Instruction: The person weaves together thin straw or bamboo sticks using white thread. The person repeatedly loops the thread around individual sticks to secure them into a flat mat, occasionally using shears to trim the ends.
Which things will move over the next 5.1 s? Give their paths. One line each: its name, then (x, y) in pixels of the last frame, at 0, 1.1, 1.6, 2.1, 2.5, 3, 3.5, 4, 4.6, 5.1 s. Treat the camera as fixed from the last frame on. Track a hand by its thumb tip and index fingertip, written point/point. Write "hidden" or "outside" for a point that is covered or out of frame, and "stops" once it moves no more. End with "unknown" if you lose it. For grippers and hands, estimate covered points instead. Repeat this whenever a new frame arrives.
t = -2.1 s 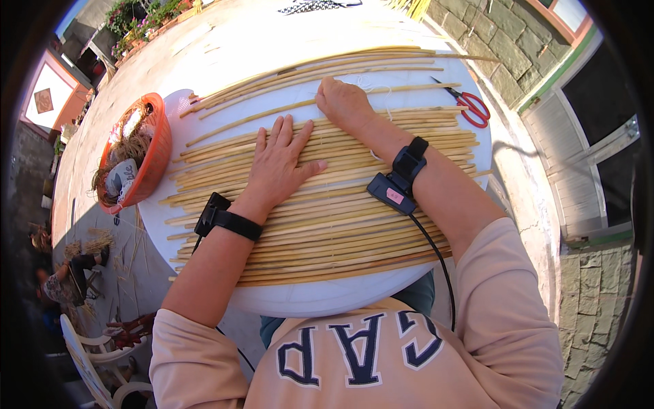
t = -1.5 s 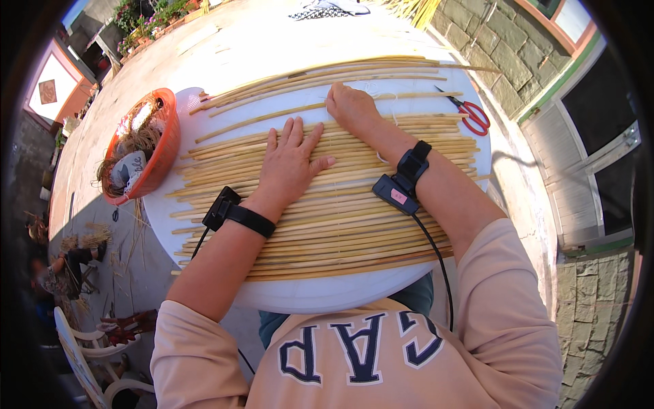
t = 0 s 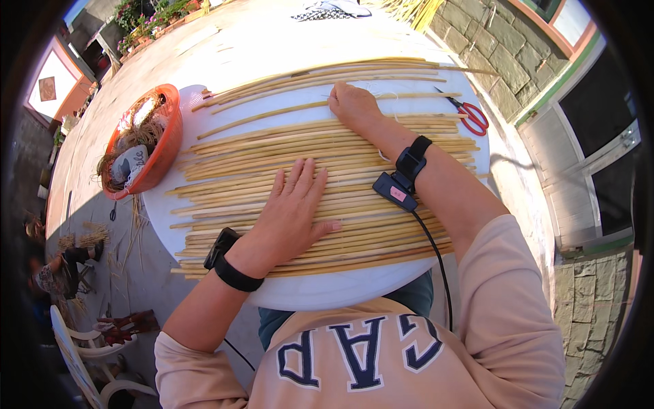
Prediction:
long straw stick: (342, 70) (342, 70) (342, 70) (342, 70) (342, 70) (348, 76) (346, 80) (349, 80) (357, 63) (374, 98)
needle with white thread: (392, 117) (384, 140) (429, 93) (446, 139) (458, 182) (452, 173) (455, 180) (453, 179) (449, 176) (458, 195)
left hand: (338, 226)/(323, 171) (335, 187)/(309, 139) (323, 205)/(301, 145) (269, 157)/(259, 126) (274, 81)/(274, 73) (309, 89)/(311, 80) (305, 95)/(305, 85) (303, 89)/(303, 82) (314, 65)/(314, 60) (325, 99)/(326, 95)
right hand: (330, 97)/(336, 97) (347, 78)/(348, 82) outside unknown

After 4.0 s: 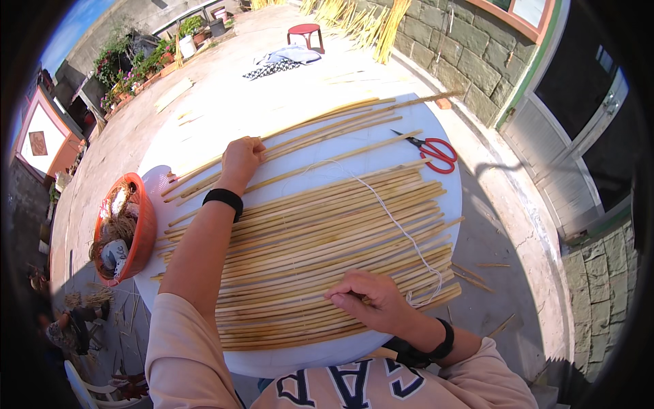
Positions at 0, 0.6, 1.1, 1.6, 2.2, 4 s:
long straw stick: (309, 134) (307, 120) (330, 156) (322, 162) (318, 165) (329, 169)
needle with white thread: (413, 241) (407, 241) (419, 260) (406, 249) (408, 249) (421, 257)
left hand: (262, 157)/(260, 149) (262, 136)/(261, 131) (277, 172)/(278, 167) (286, 176)/(284, 171) (280, 182)/(277, 176) (278, 187)/(274, 183)
right hand: (333, 301)/(329, 296) (337, 290)/(333, 285) (329, 317)/(322, 309) (332, 321)/(326, 313) (330, 324)/(326, 315) (321, 330)/(321, 323)

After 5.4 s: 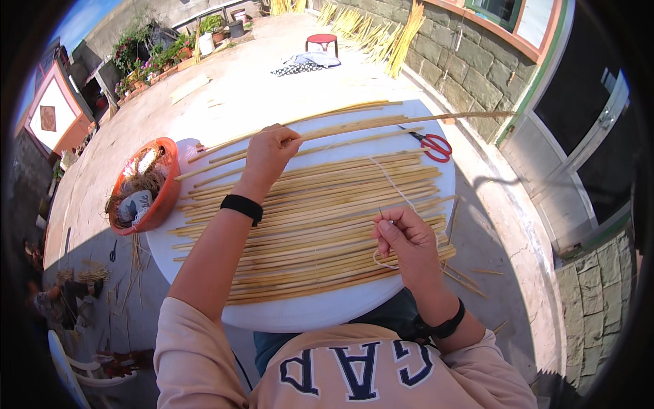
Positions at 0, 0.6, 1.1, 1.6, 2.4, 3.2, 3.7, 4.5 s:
long straw stick: (342, 129) (350, 174) (366, 187) (382, 200) (374, 212) (378, 225) (375, 239) (304, 126)
needle with white thread: (407, 201) (407, 215) (409, 213) (417, 214) (418, 215) (417, 216) (413, 215) (371, 245)
left hand: (299, 141)/(295, 139) (341, 178)/(338, 176) (357, 188)/(355, 184) (343, 210)/(341, 203) (341, 225)/(344, 216) (341, 241)/(345, 234) (344, 252)/(348, 242) (303, 129)/(296, 130)
right hand: (382, 223)/(378, 222) (372, 220)/(367, 221) (377, 230)/(371, 229) (360, 236)/(353, 233) (358, 246)/(351, 244) (358, 254)/(351, 252) (360, 250)/(353, 251) (311, 115)/(319, 118)

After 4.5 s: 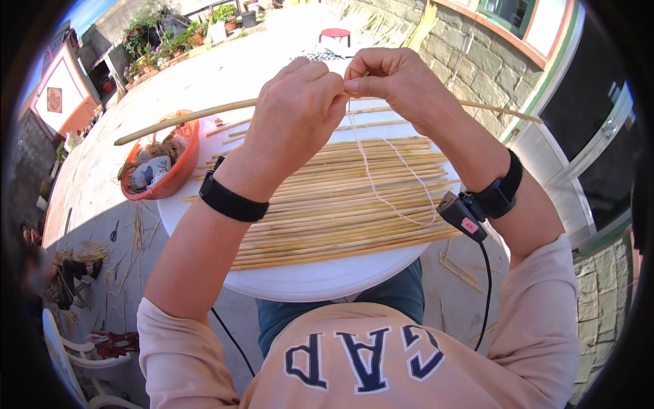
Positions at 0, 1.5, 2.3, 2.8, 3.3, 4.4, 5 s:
long straw stick: (342, 94) (337, 103) (330, 128) (327, 141) (339, 145) (328, 147) (338, 148)
needle with white thread: (393, 208) (352, 149) (361, 72) (361, 70) (362, 81) (352, 72) (336, 92)
left hand: (341, 97)/(337, 96) (333, 105)/(328, 104) (320, 127)/(317, 127) (319, 141)/(317, 140) (324, 148)/(320, 144) (316, 148)/(321, 148) (312, 149)/(316, 149)
right hand: (347, 88)/(353, 90) (344, 100)/(346, 95) outside outside outside outside outside

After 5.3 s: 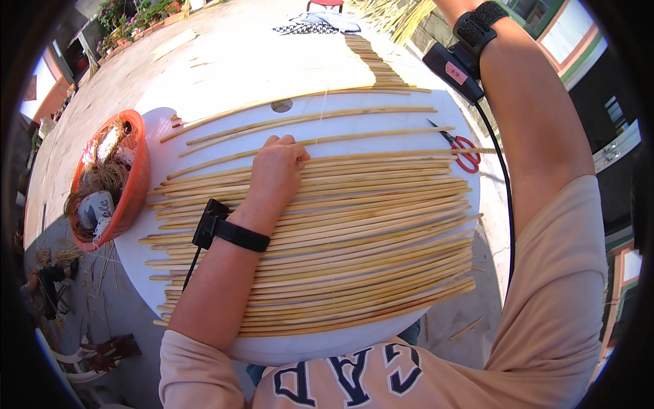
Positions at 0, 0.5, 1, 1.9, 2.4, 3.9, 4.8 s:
long straw stick: (327, 160) (320, 160) (324, 159) (367, 153) (366, 153) (356, 148) (353, 151)
red-handled shears: (459, 148) (459, 148) (459, 148) (459, 148) (459, 148) (523, 218) (486, 201)
needle with white thread: (326, 92) hidden hidden (348, 118) stops
left hand: (300, 161)/(305, 157) (301, 161)/(306, 160) (313, 154)/(307, 155) (300, 154)/(291, 155) (299, 154)/(290, 154) (300, 148)/(292, 146) (303, 152)/(294, 152)

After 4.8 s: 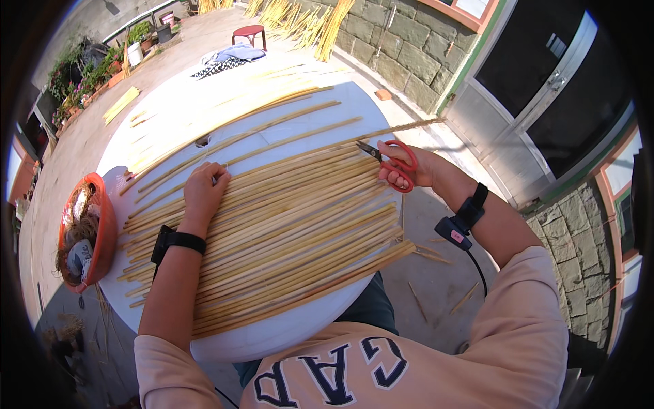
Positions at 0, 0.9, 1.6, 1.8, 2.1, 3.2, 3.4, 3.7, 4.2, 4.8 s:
long straw stick: (278, 163) (281, 161) (291, 162) (290, 163) (284, 166) (243, 176) stops
red-handled shears: (389, 163) (387, 158) (382, 158) (379, 158) (383, 161) (402, 131) (384, 126) (369, 113) (348, 109) (350, 109)
left hand: (228, 175)/(222, 177) (324, 148)/(322, 144) (346, 145)/(342, 144) (348, 144)/(344, 145) (349, 145)/(345, 146) (346, 141)/(346, 143) (344, 127)/(346, 129) (290, 113)/(286, 114) (233, 207)/(213, 180) (243, 201)/(219, 178)
right hand: (379, 141)/(385, 176) (375, 138)/(382, 172) (369, 136)/(379, 177) (365, 144)/(379, 176) (371, 168)/(380, 173) (388, 130)/(408, 142) (381, 132)/(396, 134) (369, 118)/(377, 111) (343, 105)/(346, 95) (266, 133)/(275, 127)

